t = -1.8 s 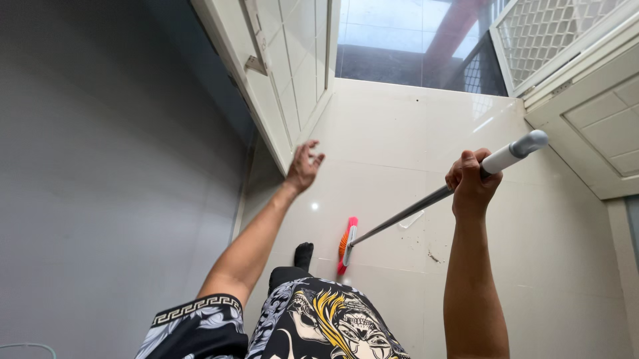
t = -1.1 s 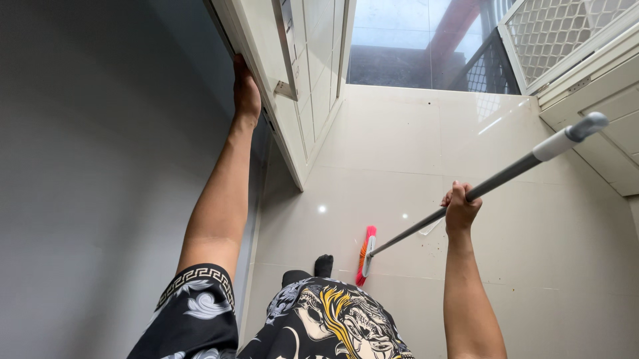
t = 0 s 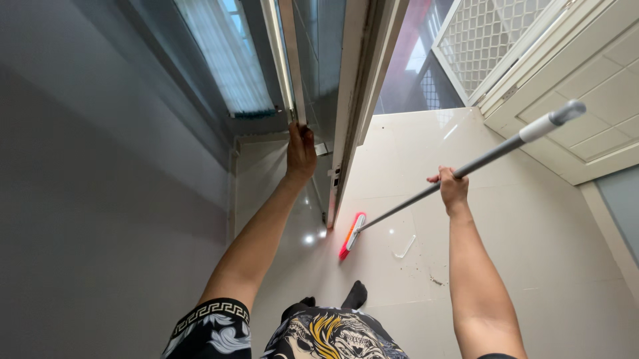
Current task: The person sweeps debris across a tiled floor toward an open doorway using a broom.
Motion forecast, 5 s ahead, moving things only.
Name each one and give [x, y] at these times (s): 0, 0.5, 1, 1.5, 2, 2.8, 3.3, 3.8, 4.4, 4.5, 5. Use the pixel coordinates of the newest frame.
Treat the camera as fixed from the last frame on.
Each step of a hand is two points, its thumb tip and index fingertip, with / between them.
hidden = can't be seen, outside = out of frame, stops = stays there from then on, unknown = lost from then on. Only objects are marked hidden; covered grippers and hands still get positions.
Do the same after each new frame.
pink broom with grey handle: [419, 196] [464, 205] [501, 209] [493, 191] [484, 170] [484, 180] [464, 176] [393, 204] [303, 251] [301, 258] [338, 277]
white panelled door with long handle: [327, 100] [357, 82] [367, 81] [361, 49] [352, 25] [355, 88] stops
left hand: [309, 131]/[307, 127] [386, 102]/[383, 98] [442, 71]/[431, 60] [467, 39]/[453, 31] [454, 32]/outside [416, 146]/[419, 143] [449, 191]/[452, 172] [378, 221]/[373, 217] [305, 257]/[300, 251] [308, 261]/[303, 255] [355, 275]/[347, 263]
right hand: [442, 168]/[436, 177] [498, 177]/[499, 188] [522, 189]/[528, 203] [510, 172]/[510, 188] [502, 153]/[499, 166] [502, 165]/[501, 179] [507, 141]/[511, 156] [563, 141]/[544, 149] [398, 221]/[401, 238] [397, 235]/[401, 254] [463, 300]/[461, 334]

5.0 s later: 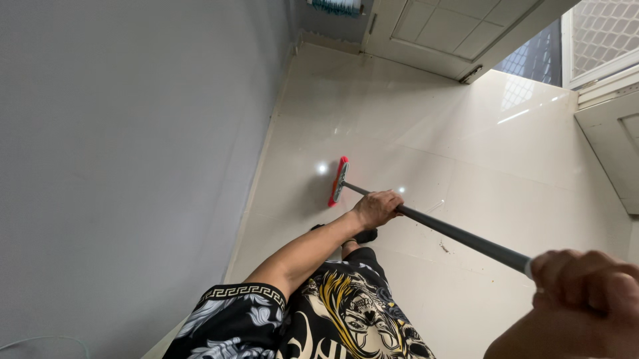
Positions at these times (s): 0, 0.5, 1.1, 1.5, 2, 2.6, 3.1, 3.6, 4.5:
pink broom with grey handle: [404, 210] [360, 145] [512, 220] [471, 190] [400, 98] [383, 59] [386, 68] [376, 73] [409, 126]
left hand: [402, 215]/[398, 201] [364, 155]/[364, 143] [494, 223]/[494, 208] [462, 192]/[462, 184] [390, 110]/[398, 107] [375, 82]/[382, 80] [381, 87]/[387, 89] [369, 90]/[373, 93] [398, 138]/[403, 138]
right hand: [615, 283]/[586, 313] [481, 184]/[470, 199] outside outside [514, 147]/[516, 162] [460, 91]/[457, 105] [481, 109]/[477, 119] [455, 104]/[449, 116] [523, 150]/[517, 165]

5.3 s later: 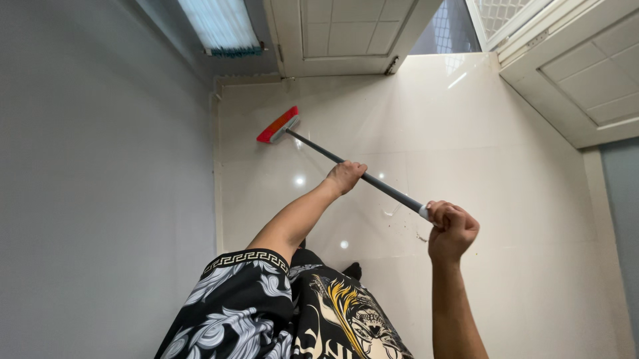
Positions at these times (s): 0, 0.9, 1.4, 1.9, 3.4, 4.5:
pink broom with grey handle: [352, 171] [395, 188] [386, 173] [417, 178] [398, 135] [435, 179]
left hand: [356, 173]/[360, 171] [392, 191]/[403, 187] [380, 179]/[387, 178] [416, 194]/[428, 189] [389, 145]/[393, 145] [427, 197]/[430, 192]
right hand: [453, 209]/[452, 229] [530, 275]/[519, 271] [474, 222]/[462, 233] [575, 266]/[535, 282] [437, 199]/[426, 202] [496, 277]/[478, 284]

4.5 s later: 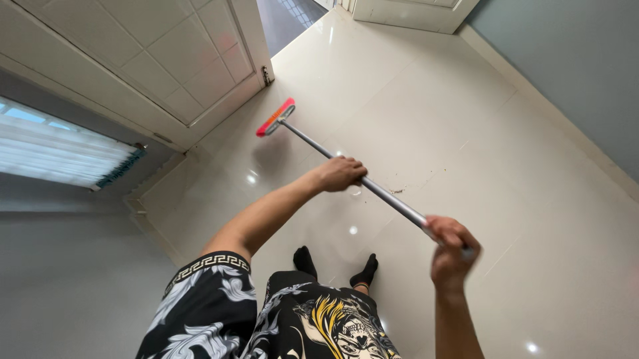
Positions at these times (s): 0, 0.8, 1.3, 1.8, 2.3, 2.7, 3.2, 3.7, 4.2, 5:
pink broom with grey handle: [351, 173] [421, 202] [418, 215] [337, 202] [400, 235] [295, 230] [344, 232] [353, 223] [312, 231] [342, 253]
left hand: [361, 184]/[361, 178] [425, 213]/[423, 202] [438, 234]/[435, 217] [353, 211]/[350, 201] [427, 250]/[418, 239] [318, 227]/[311, 227] [367, 227]/[361, 226] [383, 213]/[369, 221] [336, 228]/[329, 223] [359, 248]/[357, 246]
right hand: [448, 230]/[441, 244] [504, 253]/[497, 272] [595, 294]/[598, 312] [430, 236]/[433, 246] [596, 292]/[576, 312] [398, 250]/[398, 257] [459, 249]/[456, 267] [511, 216]/[481, 234] [395, 226]/[392, 236] [461, 251]/[447, 256]

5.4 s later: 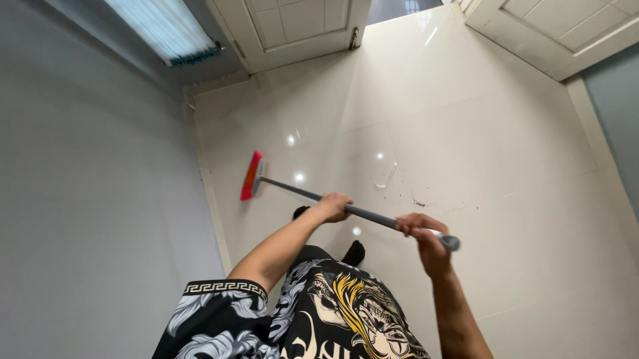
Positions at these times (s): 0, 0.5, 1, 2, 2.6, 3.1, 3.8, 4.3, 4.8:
pink broom with grey handle: [337, 205] [440, 246] [324, 249] [338, 290] [437, 287] [512, 281] [358, 189] [450, 219] [408, 160]
left hand: [352, 209]/[350, 209] [471, 256]/[453, 255] [339, 241]/[336, 242] [357, 285]/[359, 273] [446, 279]/[444, 267] [530, 286]/[532, 269] [357, 187]/[360, 185] [458, 228]/[458, 219] [409, 170]/[412, 164]
right hand: [416, 232]/[414, 235] [631, 320]/[619, 333] [407, 257]/[410, 259] [460, 292]/[463, 303] [591, 325]/[595, 339] outside [438, 217]/[432, 223] [578, 288]/[571, 308] [523, 214]/[507, 227]

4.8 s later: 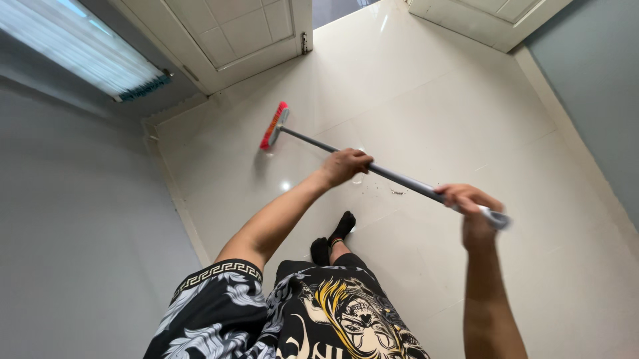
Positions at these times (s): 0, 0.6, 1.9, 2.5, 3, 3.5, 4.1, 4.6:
pink broom with grey handle: [359, 163] [439, 187] [452, 164] [481, 162] [399, 41] [457, 118] [475, 10] outside
white panelled door with long handle: [225, 35] [225, 35] [225, 35] [225, 35] [225, 35] [225, 35] [225, 35] outside
left hand: [367, 171]/[369, 165] [442, 200]/[441, 196] [458, 184]/[462, 180] [490, 186]/[511, 181] [396, 65]/[400, 68] [458, 141]/[471, 144] outside outside
right hand: [466, 201]/[457, 214] [561, 241]/[550, 249] [536, 210]/[525, 210] [628, 232]/[611, 242] [442, 68]/[435, 73] [564, 160]/[544, 169] outside/[526, 12] outside

